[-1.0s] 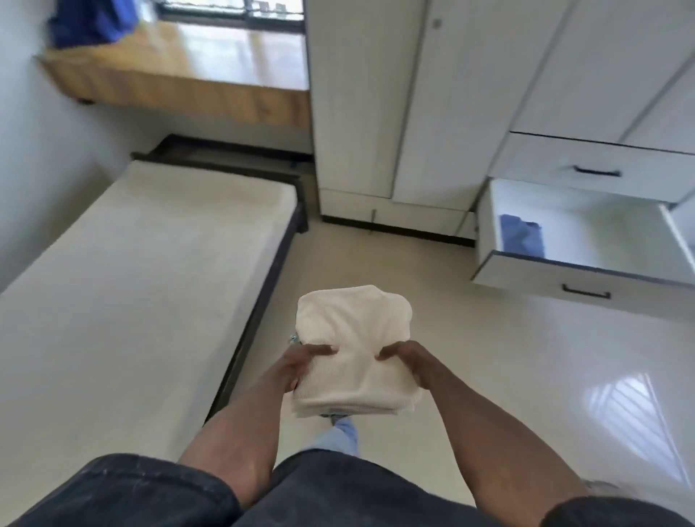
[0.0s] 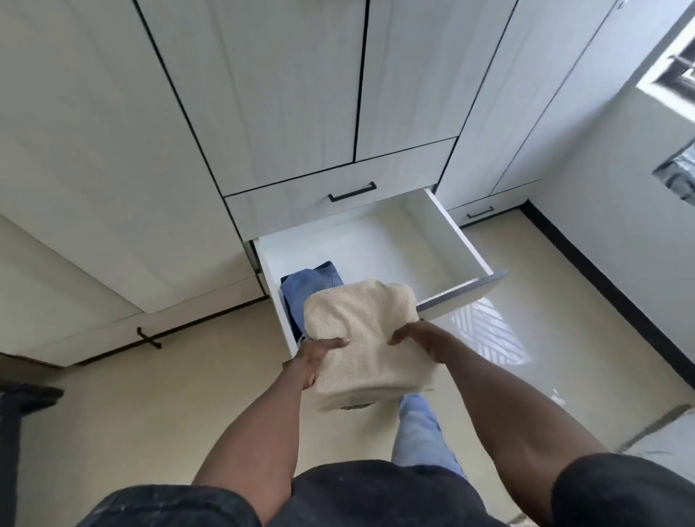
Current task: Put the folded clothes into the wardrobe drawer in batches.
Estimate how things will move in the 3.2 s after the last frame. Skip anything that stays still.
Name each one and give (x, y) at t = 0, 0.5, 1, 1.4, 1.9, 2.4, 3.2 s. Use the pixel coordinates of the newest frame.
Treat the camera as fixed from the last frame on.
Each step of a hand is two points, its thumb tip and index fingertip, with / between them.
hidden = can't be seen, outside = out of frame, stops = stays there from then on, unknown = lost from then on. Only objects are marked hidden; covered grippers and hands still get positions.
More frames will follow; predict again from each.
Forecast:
stack of folded clothes with cream knit top: (366, 342) (391, 267) (388, 258) (388, 258) (388, 258) (388, 258) hidden
white wardrobe drawer with black handle: (375, 264) (375, 264) (375, 264) (376, 265) (372, 259) (357, 238) (347, 224)
left hand: (355, 344)/(345, 339) (384, 254)/(361, 275) (371, 295)/(358, 291) (399, 328)/(384, 318) (377, 309)/(371, 308) (346, 259)/(348, 262) (338, 237)/(326, 216)
right hand: (386, 345)/(398, 335) (407, 260)/(411, 264) (425, 270)/(424, 267) (424, 318)/(423, 306) (432, 300)/(429, 296) (392, 239)/(389, 242) (379, 223)/(374, 208)

